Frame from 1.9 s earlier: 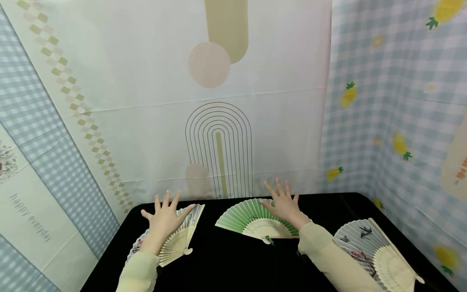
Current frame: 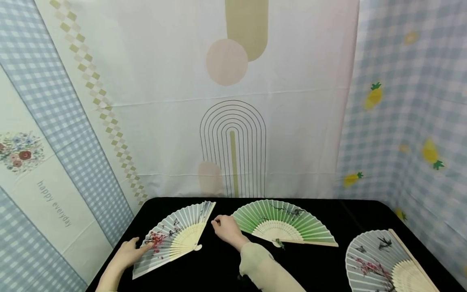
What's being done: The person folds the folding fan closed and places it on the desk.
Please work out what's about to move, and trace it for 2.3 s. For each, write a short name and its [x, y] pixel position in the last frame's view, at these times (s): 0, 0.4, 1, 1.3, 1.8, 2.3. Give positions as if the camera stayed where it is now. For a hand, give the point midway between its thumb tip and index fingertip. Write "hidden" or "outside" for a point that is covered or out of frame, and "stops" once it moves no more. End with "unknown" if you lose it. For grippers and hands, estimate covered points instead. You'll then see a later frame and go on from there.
right hand: [214, 223] [207, 232] [201, 237] [201, 238] [204, 229] unknown

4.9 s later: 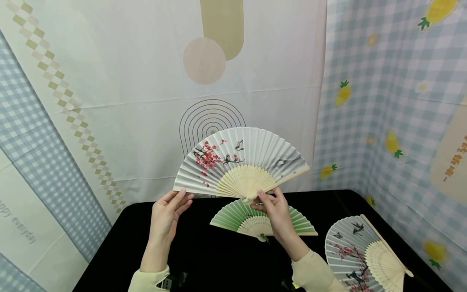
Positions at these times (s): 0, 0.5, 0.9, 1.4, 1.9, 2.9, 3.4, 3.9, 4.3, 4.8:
white folding fan with red blossoms: [242, 165] [240, 169] [240, 170] [238, 175] [237, 177] [235, 168] [234, 173] [231, 179] [230, 182] [230, 188]
left hand: [188, 190] [187, 189] [187, 187] [187, 185] [186, 184] [185, 181] [187, 182] [188, 183] [194, 185] [202, 190]
right hand: [261, 187] [258, 189] [257, 192] [254, 194] [264, 191] [274, 185] [270, 187] [265, 189] [263, 190] [259, 191]

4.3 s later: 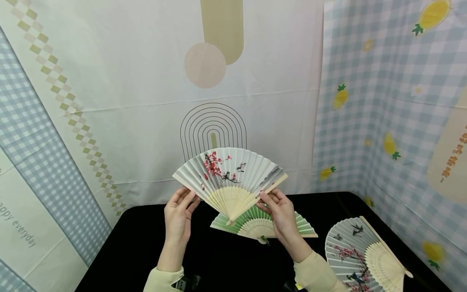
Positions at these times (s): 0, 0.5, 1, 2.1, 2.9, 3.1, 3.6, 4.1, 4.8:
white folding fan with red blossoms: [231, 184] [231, 190] [232, 193] [232, 202] [232, 204] [232, 205] [232, 206] [232, 208] [231, 212]
left hand: [195, 187] [203, 192] [206, 192] [211, 196] [214, 197] [215, 197] [216, 197] stops
right hand: [263, 192] [260, 193] [258, 195] [252, 201] [250, 203] [251, 204] [251, 205] [249, 205] [245, 207]

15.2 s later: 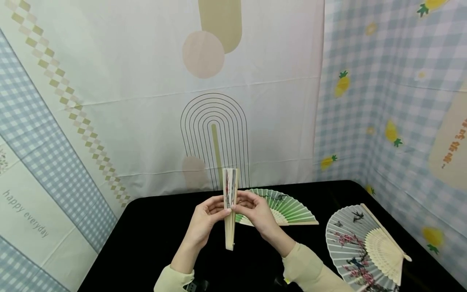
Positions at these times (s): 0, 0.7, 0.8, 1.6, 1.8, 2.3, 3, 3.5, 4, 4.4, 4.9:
white folding fan with red blossoms: [230, 208] [225, 209] [224, 211] [206, 224] [203, 224] [192, 228] [180, 233] [180, 235] [181, 238] stops
left hand: [231, 202] [227, 204] [225, 204] [201, 200] [196, 200] [185, 201] [175, 205] [174, 208] [177, 213] [176, 216] [176, 218]
right hand: [234, 198] [230, 209] [228, 211] [213, 228] [208, 230] [198, 233] [185, 238] [183, 239] [185, 242] stops

